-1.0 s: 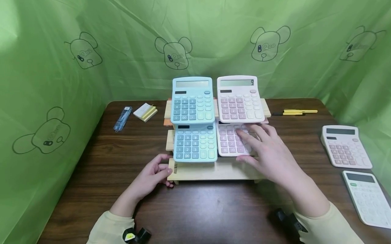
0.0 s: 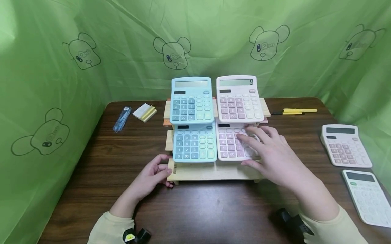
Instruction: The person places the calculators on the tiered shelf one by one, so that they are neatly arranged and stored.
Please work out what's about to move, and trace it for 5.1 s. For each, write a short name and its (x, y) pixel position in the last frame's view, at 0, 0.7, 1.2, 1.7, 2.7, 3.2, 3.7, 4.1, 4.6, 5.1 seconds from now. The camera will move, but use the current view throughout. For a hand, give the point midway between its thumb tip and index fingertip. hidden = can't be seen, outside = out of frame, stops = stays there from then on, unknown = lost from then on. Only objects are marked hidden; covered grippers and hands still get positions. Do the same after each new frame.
pink calculator: (345, 145) (345, 145) (345, 145) (346, 147) (330, 144) (323, 143) (310, 146) (312, 150) (309, 168) (282, 191)
right hand: (240, 151) (265, 154) (351, 166) (353, 143) unknown

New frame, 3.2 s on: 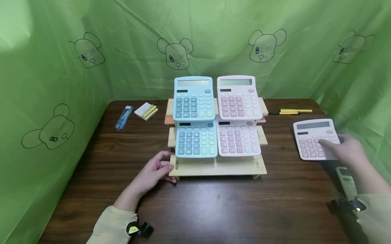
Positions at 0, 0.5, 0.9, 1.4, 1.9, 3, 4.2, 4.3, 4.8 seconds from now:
pink calculator: (317, 140) (306, 143) (307, 146) (303, 161) (278, 182) (231, 177) (200, 172) stops
right hand: (331, 140) (323, 142) (326, 144) (326, 160) (298, 179) (250, 179) (217, 173) stops

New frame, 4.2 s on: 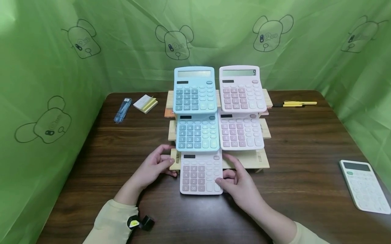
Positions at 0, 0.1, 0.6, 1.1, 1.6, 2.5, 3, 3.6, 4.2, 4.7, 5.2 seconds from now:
white calculator: (364, 185) (364, 185) (364, 185) (364, 185) (364, 185) (364, 185) (364, 185) (364, 185) (365, 185) (362, 181) (359, 178)
right hand: (219, 168) (218, 168) (219, 170) (219, 178) (220, 183) (221, 190) (283, 182) (351, 167) (361, 185) (360, 182) (359, 176)

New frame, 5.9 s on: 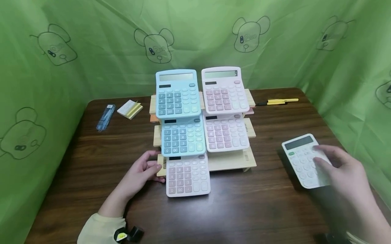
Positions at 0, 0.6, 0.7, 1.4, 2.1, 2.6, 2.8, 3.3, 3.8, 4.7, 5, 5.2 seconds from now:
white calculator: (308, 161) (270, 163) (265, 165) (243, 169) (235, 169) (230, 167) (229, 165) (228, 163) (230, 162) (227, 160) stops
right hand: (317, 154) (279, 158) (273, 160) (250, 166) (237, 173) (231, 172) (228, 171) (230, 172) (238, 179) (235, 176) stops

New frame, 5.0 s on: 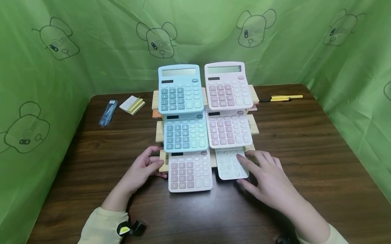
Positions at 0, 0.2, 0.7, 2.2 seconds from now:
right hand: (237, 171) (238, 171) (239, 172) (247, 170)

